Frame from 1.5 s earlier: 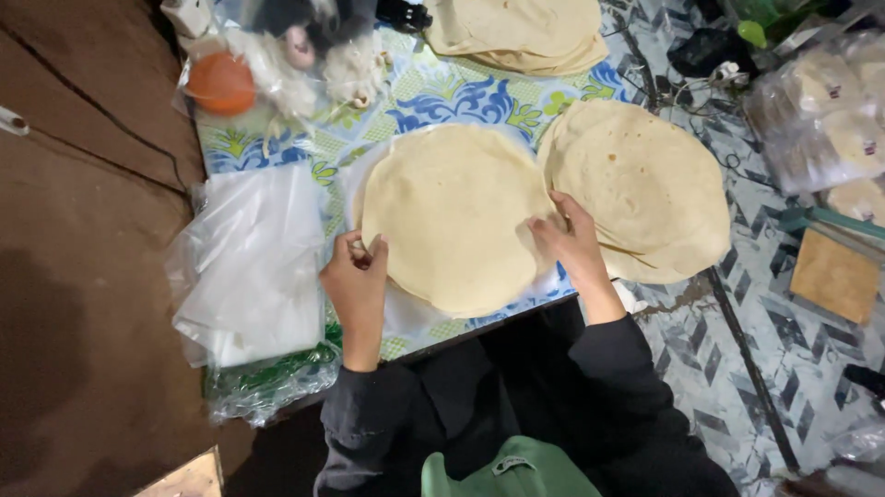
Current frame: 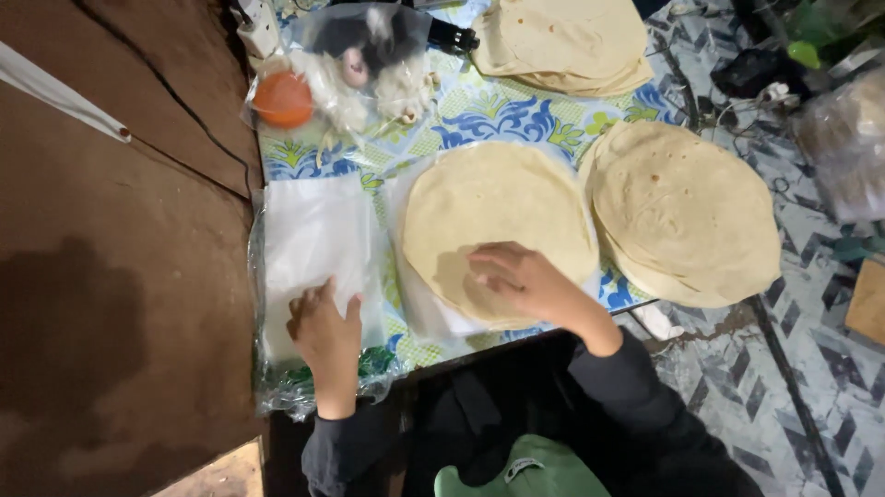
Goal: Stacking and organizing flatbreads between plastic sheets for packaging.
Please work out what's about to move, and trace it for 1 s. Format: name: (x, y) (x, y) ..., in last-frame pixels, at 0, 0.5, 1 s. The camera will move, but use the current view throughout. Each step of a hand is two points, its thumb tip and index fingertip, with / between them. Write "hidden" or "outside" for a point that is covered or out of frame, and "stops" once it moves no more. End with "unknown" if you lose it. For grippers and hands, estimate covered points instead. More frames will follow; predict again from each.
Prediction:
translucent plastic sheet: (318, 262) (446, 309) (515, 309)
left hand: (355, 299)/(327, 281) (485, 352)/(465, 311) (427, 295)/(427, 294)
right hand: (485, 285)/(470, 259) (487, 300)/(470, 271) (584, 246)/(494, 260)

